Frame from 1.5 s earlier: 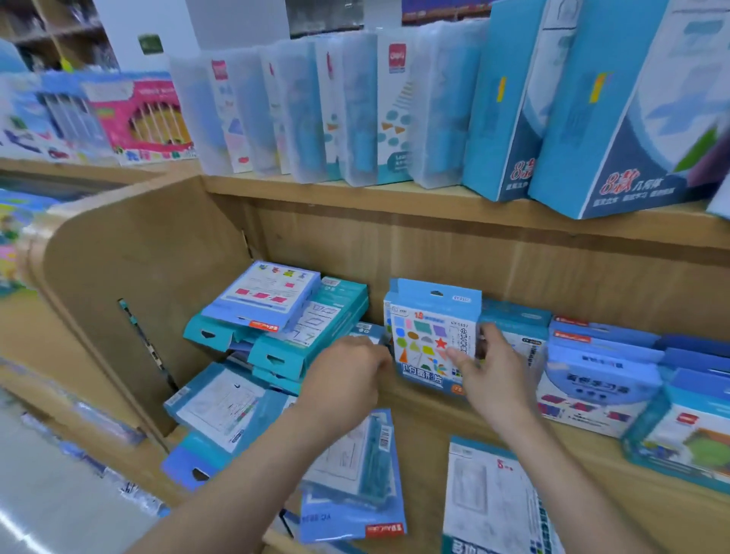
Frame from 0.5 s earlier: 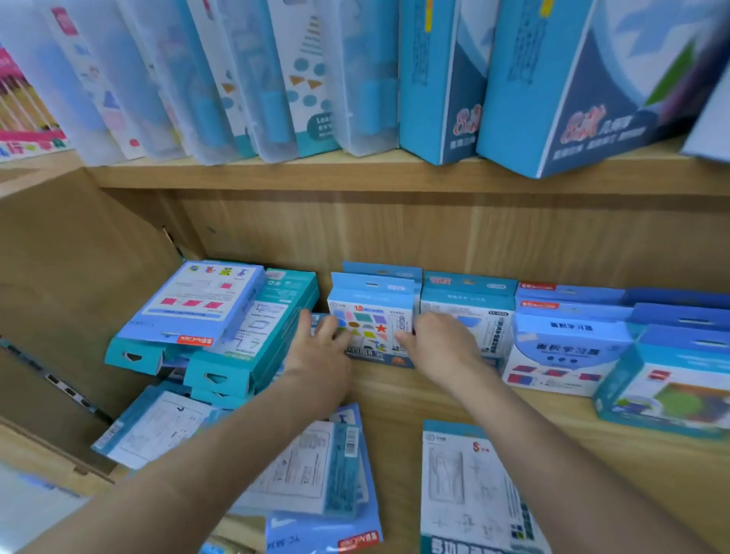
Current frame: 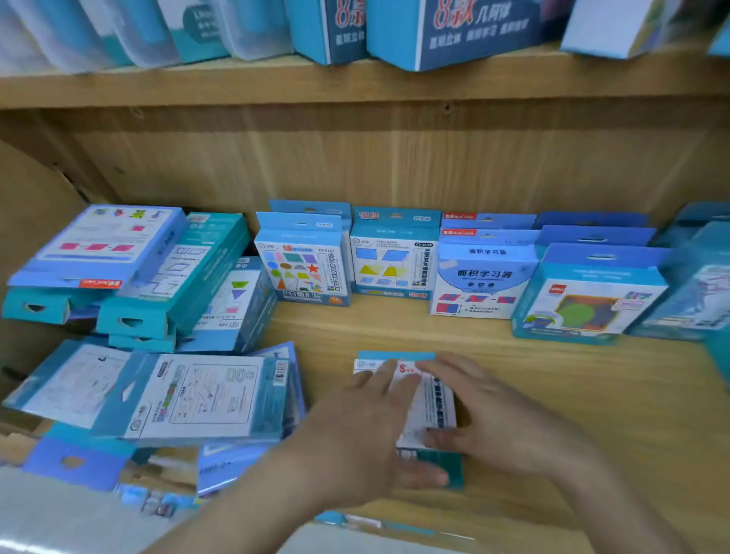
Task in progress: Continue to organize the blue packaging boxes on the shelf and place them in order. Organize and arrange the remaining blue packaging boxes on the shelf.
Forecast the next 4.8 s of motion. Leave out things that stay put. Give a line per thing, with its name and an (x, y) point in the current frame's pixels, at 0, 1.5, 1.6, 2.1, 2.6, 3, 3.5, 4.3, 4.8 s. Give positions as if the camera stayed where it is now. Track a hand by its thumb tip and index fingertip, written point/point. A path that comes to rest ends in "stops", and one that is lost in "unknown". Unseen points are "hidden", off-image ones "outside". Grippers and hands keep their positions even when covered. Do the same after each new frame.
teal and white function ruler box: (413, 417) (651, 456) (640, 454) (581, 483) stops
light blue box with wireframe prisms: (200, 396) (200, 396) (200, 396) (200, 396) (190, 405) (251, 374) (244, 395) (307, 453) (599, 416)
left hand: (443, 460)/(419, 357) (617, 553)/(616, 472) (589, 539)/(601, 468) (216, 458)/(260, 422) (147, 444)/(144, 385) (117, 429)/(103, 346) (159, 436)/(182, 365) (258, 440)/(270, 335) (586, 434)/(592, 360)
right hand: (417, 429)/(413, 350) (654, 416)/(650, 400) (647, 425)/(652, 389) (373, 436)/(368, 393) (217, 447)/(217, 367) (269, 398)/(267, 358) (269, 406)/(281, 364) (350, 468)/(332, 407) (550, 492)/(698, 353)

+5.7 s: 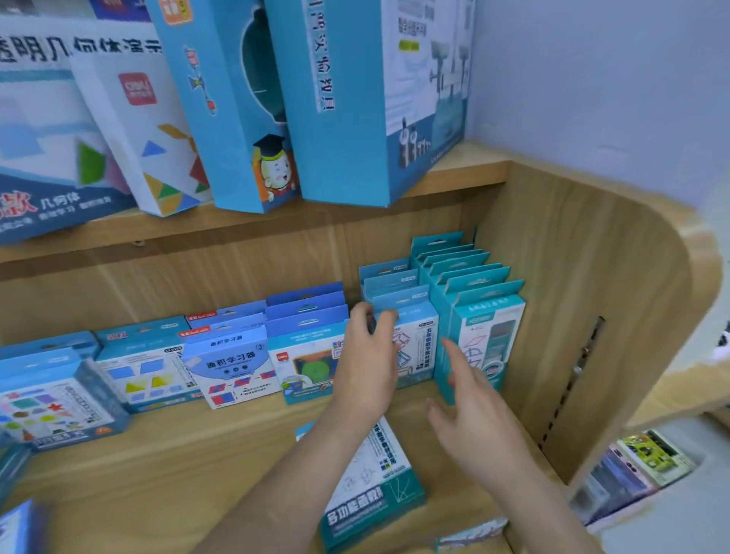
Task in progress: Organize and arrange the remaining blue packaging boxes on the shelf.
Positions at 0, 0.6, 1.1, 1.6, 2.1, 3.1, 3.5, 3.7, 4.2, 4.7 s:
teal and white function ruler box: (367, 480) (367, 480) (358, 469) (365, 465) (365, 465) (365, 465) (357, 479) (342, 492) (297, 519) (237, 508)
left hand: (391, 346)/(392, 315) (389, 348)/(383, 305) (388, 535)/(354, 437) (476, 381)/(456, 338) (473, 351)/(455, 346) (435, 385)/(425, 369) (378, 545)/(361, 466) (361, 549)/(350, 488) outside/(316, 504) (185, 523)/(217, 505)
right hand: (423, 394)/(445, 327) (416, 402)/(427, 343) (408, 433)/(403, 392) (483, 373)/(501, 327) (484, 362)/(494, 310) (482, 396)/(486, 346) (394, 514)/(378, 432) (369, 501)/(360, 445) (352, 441)/(343, 439) (296, 474)/(298, 453)

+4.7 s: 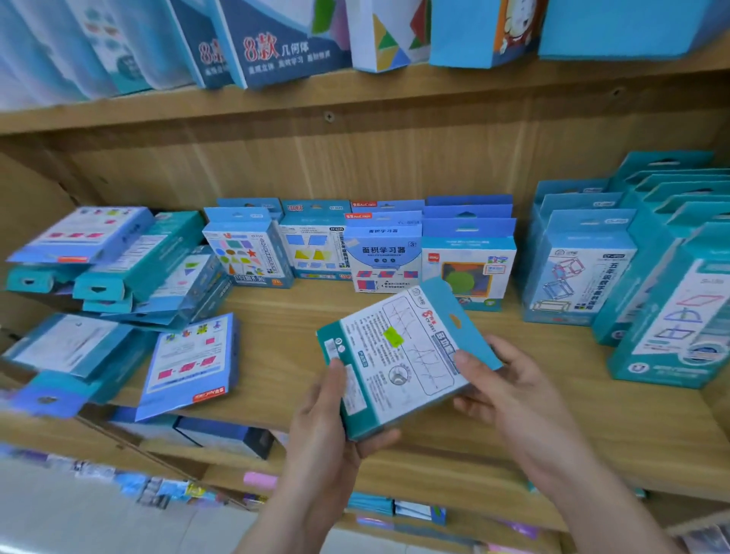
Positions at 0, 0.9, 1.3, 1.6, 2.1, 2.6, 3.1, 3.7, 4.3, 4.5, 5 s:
teal and white function ruler box: (405, 358) (426, 349) (356, 346) (305, 343) (318, 352) (368, 363) (439, 393) (427, 394) (437, 385) stops
periwinkle and white area learning box: (190, 364) (190, 364) (190, 364) (195, 364) (176, 321) (237, 342) (308, 331) (384, 273) (391, 273) (391, 272) (409, 274)
left hand: (347, 359)/(368, 359) (399, 371)/(406, 347) (279, 377)/(270, 350) (191, 436)/(198, 373) (105, 291)/(119, 300) (183, 297)/(189, 305) (273, 274)/(277, 261) (353, 268)/(348, 235) (359, 265)/(361, 213) (353, 266)/(345, 205) (168, 289)/(183, 285)
right hand: (450, 354)/(447, 341) (455, 354)/(464, 307) (379, 345)/(383, 314) (319, 341)/(330, 306) (321, 353)/(332, 321) (377, 359)/(375, 326) (461, 389)/(456, 350) (406, 382)/(461, 330) (445, 304)/(467, 249) (429, 299)/(439, 254) (261, 298)/(259, 254)

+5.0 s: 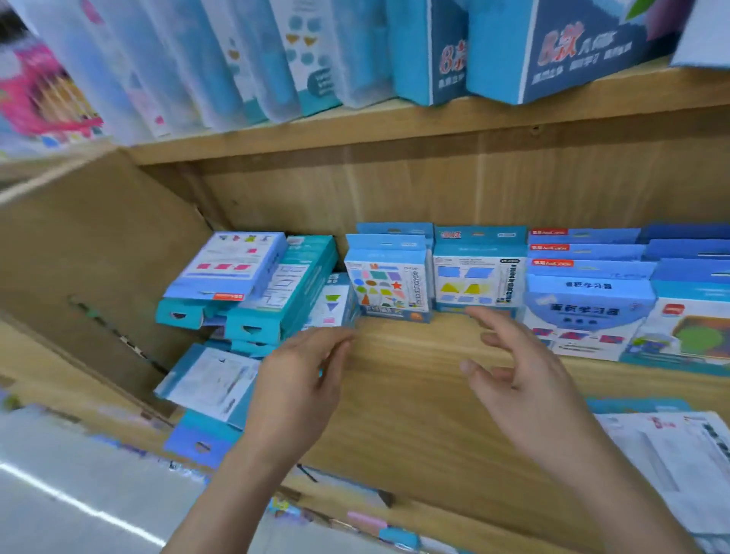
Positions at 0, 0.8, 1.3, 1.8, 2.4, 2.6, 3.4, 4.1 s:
light blue box with wireframe prisms: (211, 384) (251, 386) (220, 394) (169, 375) (131, 359) (155, 359) (251, 364) (263, 323)
teal and purple box with green circle: (205, 436) (205, 436) (205, 436) (273, 418) (288, 404) (338, 397) (380, 393) (395, 407)
left hand: (345, 343)/(355, 336) (227, 429)/(231, 383) (187, 428)/(192, 380) (113, 388)/(110, 362) (50, 364)/(75, 337) (101, 361)/(91, 345) (209, 354)/(213, 327) (204, 288)/(225, 271)
right hand: (458, 360)/(458, 305) (272, 409)/(255, 388) (187, 408)/(195, 372) (246, 458)/(221, 416) (249, 372)/(248, 363) (318, 367)/(320, 353) (372, 370)/(400, 319) (245, 410)/(307, 322)

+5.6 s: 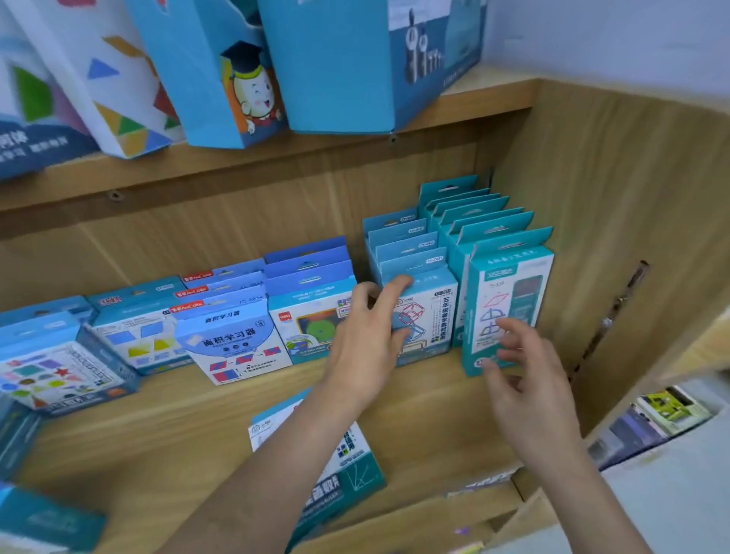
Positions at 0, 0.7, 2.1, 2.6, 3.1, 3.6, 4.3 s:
teal and white function ruler box: (325, 463) (325, 463) (324, 463) (285, 455) stops
teal and purple box with green circle: (46, 520) (46, 520) (46, 520) (46, 520) outside (57, 512) (49, 538)
left hand: (406, 328)/(409, 279) (409, 328)/(404, 270) (318, 537)/(313, 473) outside outside outside outside
right hand: (484, 359)/(494, 315) (479, 351)/(493, 318) (337, 454)/(316, 421) outside/(59, 468) outside (55, 486)/(74, 468) (36, 503)/(62, 413)

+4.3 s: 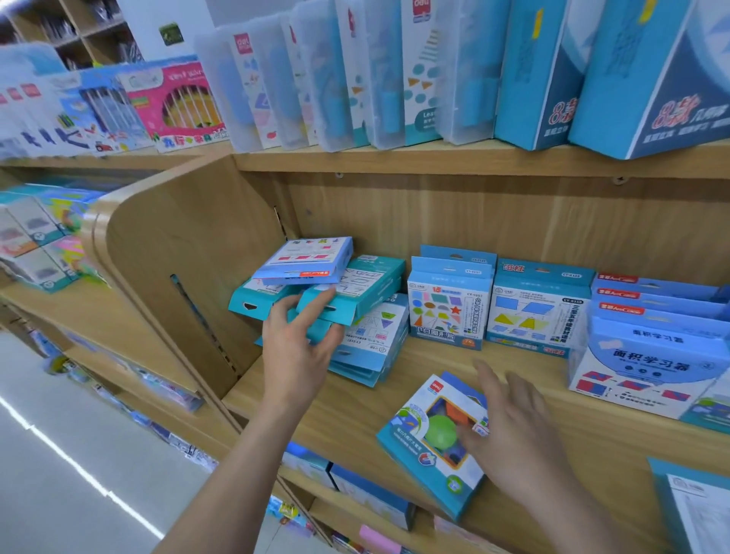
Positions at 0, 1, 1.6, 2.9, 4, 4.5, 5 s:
tall teal box with window: (356, 286) (356, 325) (440, 346) outside outside outside outside
tall teal box with window: (331, 326) (304, 321) (304, 283) outside outside hidden outside
left hand: (337, 322)/(330, 287) (299, 328)/(304, 311) (303, 306)/(298, 289) outside outside unknown
right hand: (451, 411)/(479, 350) (319, 305)/(341, 293) (455, 298)/(444, 299) outside outside unknown

